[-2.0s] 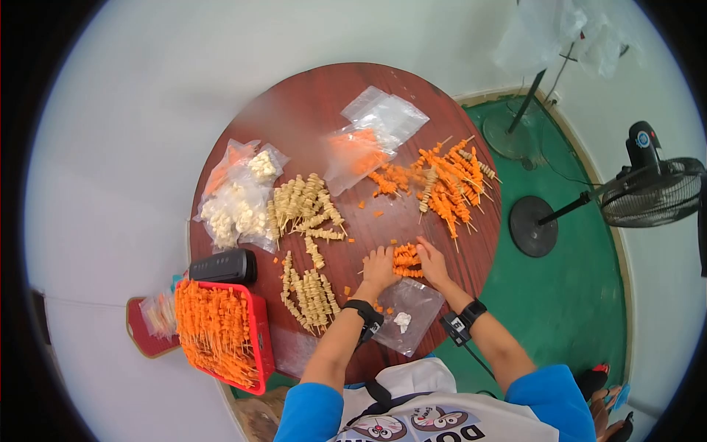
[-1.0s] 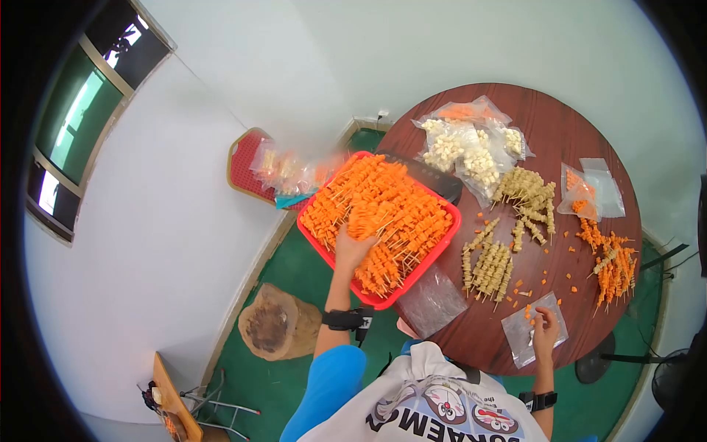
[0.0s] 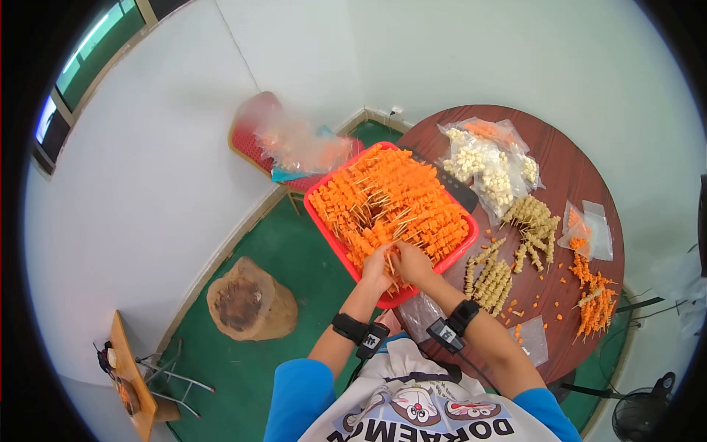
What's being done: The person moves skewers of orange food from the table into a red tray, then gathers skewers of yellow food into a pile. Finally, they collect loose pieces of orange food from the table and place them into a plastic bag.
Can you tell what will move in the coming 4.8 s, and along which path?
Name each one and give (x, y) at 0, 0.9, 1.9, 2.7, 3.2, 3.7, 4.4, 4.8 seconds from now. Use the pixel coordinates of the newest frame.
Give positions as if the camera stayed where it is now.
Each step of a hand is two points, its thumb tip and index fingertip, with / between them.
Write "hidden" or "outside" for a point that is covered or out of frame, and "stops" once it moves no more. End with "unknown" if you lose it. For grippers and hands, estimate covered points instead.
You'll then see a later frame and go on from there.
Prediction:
bunch of orange food skewers: (376, 241) (377, 245) (382, 250) (371, 249) (372, 250) (379, 247) (421, 263) hidden
left hand: (389, 245)/(393, 247) (383, 264)/(356, 247) (356, 226)/(355, 221) (334, 246)/(334, 238) (350, 259)/(342, 246) (362, 257)/(347, 244) (432, 288)/(433, 273) (535, 333)/(532, 330)
right hand: (394, 256)/(397, 250) (405, 255)/(402, 243) (389, 286)/(395, 288) (380, 279)/(380, 276) (374, 295)/(371, 273) (379, 296)/(378, 271) (513, 345)/(517, 339) (602, 329)/(603, 329)

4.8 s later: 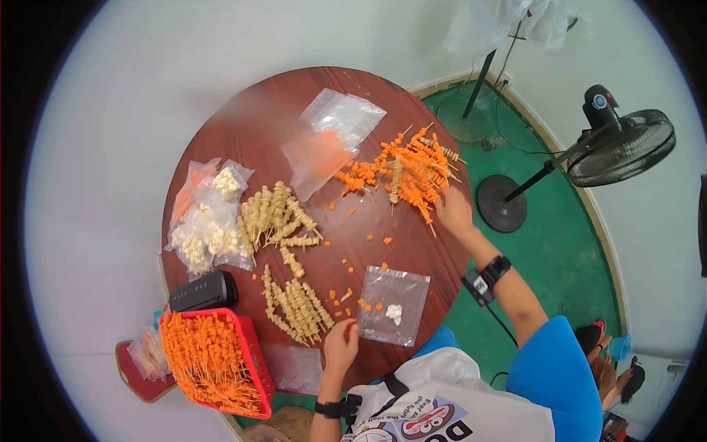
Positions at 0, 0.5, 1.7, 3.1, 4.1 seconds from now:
bunch of orange food skewers: hidden hidden hidden (404, 220) (396, 204)
left hand: (352, 326)/(351, 322) (395, 187)/(383, 178) (288, 321)/(278, 319) (422, 226)/(419, 228) (418, 212)/(380, 221)
right hand: (439, 198)/(441, 194) (435, 168)/(436, 165) (436, 157)/(437, 157) (449, 213)/(448, 206) (435, 219)/(439, 214)

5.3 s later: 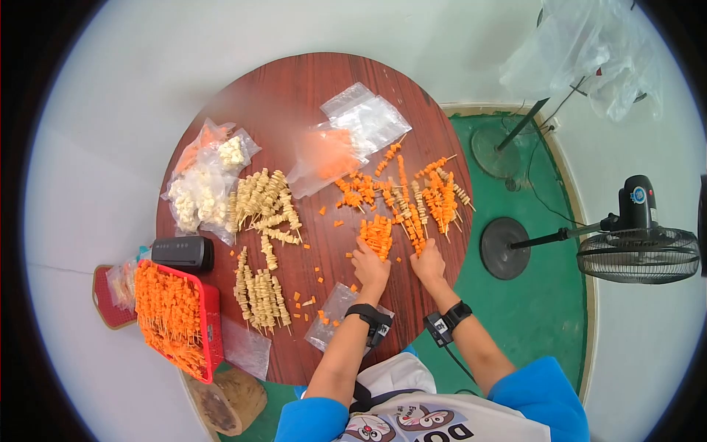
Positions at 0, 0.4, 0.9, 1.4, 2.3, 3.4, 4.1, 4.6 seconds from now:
bunch of orange food skewers: (377, 235) (367, 237) (233, 290) (144, 297) (137, 307) hidden hidden hidden
small bunch of orange food skewers: (414, 232) (416, 252) (316, 300) (157, 309) (169, 297) hidden hidden hidden
bunch of orange food skewers: hidden hidden hidden hidden hidden hidden (324, 252) (326, 293)
small bunch of orange food skewers: hidden hidden hidden hidden hidden (350, 193) (354, 227) (356, 238)
left hand: (388, 263)/(356, 241) (371, 260)/(354, 246) (247, 318)/(240, 295) (158, 315)/(140, 298) (144, 317)/(133, 308) (347, 230)/(341, 228) (321, 261)/(327, 256) (326, 296)/(331, 297)
right hand: (412, 255)/(428, 243) (416, 271)/(425, 266) (322, 330)/(325, 322) (154, 323)/(169, 317) (168, 305)/(182, 304) (356, 190)/(360, 176) (362, 238)/(365, 232) (363, 261)/(360, 254)

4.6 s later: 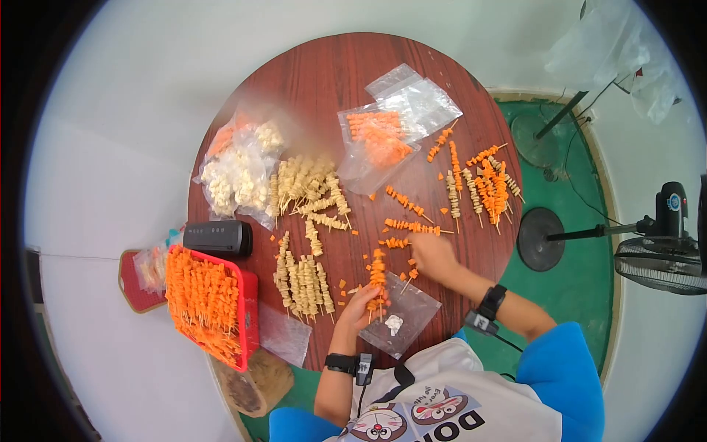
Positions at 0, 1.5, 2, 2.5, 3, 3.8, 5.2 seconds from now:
bunch of orange food skewers: (378, 283) (426, 265) (333, 303) (170, 327) (165, 287) (170, 269) hidden
small bunch of orange food skewers: (411, 227) (400, 223) (344, 238) (208, 289) (197, 309) (194, 304) hidden
left hand: (378, 286)/(382, 287) (416, 283)/(411, 265) (333, 327)/(334, 315) (176, 341)/(176, 333) (172, 298)/(168, 291) (166, 272)/(168, 268) (167, 280)/(165, 271)
right hand: (418, 250)/(414, 243) (412, 239)/(410, 223) (346, 250)/(350, 247) (208, 293)/(217, 289) (197, 317)/(219, 317) (202, 309)/(216, 310) (162, 247)/(177, 236)

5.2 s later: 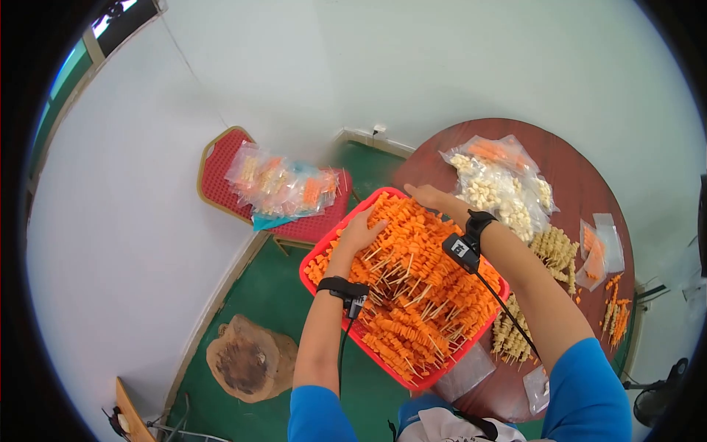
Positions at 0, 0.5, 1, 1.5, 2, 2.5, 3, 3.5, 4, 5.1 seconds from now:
bunch of orange food skewers: (620, 320) (620, 320) (620, 320) (620, 320) (619, 323) (618, 322) (614, 329) (592, 351) (586, 349) (592, 318)
left hand: (385, 222)/(371, 207) (383, 210)/(380, 201) (363, 215)/(371, 204) (542, 368)/(538, 368) (584, 361)/(580, 360) (594, 366)/(591, 364) (599, 362)/(595, 363) (591, 341)/(592, 347) (590, 334)/(588, 344) (594, 329)/(592, 314)
right hand: (404, 183)/(417, 188) (417, 171)/(419, 177) (553, 351)/(548, 359) (619, 343)/(621, 345) (618, 337)/(622, 335) (614, 335)/(617, 336) (616, 337)/(612, 337) (597, 370)/(596, 367) (588, 366)/(587, 362) (587, 335)/(586, 333)

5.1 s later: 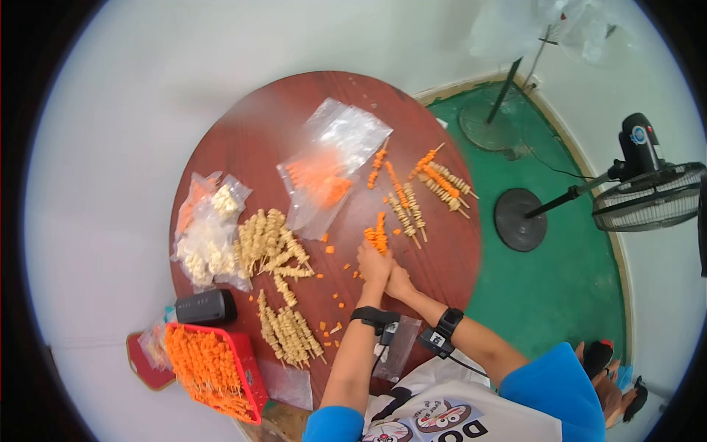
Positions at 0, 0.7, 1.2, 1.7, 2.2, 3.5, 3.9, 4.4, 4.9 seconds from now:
bunch of orange food skewers: (377, 240) (367, 263) (359, 268) (334, 311) (315, 330) (209, 421) (176, 411) (180, 381) (185, 392)
small bunch of orange food skewers: (441, 181) (434, 183) (419, 167) (392, 165) (365, 160) (237, 408) (212, 403) (200, 394) (191, 361)
left hand: (388, 251)/(367, 241) (380, 271)/(373, 264) (365, 269)/(368, 262) (345, 319)/(344, 310) (327, 336)/(326, 324) (227, 428)/(218, 412) (184, 413)/(179, 408) (187, 378)/(185, 391) (182, 389)/(189, 397)
right hand: (373, 276)/(383, 262) (438, 199)/(443, 191) (414, 180)/(415, 176) (392, 160)/(399, 156) (368, 166)/(365, 154) (219, 402)/(222, 405) (202, 405)/(202, 405) (193, 399)/(193, 398) (185, 369)/(186, 368)

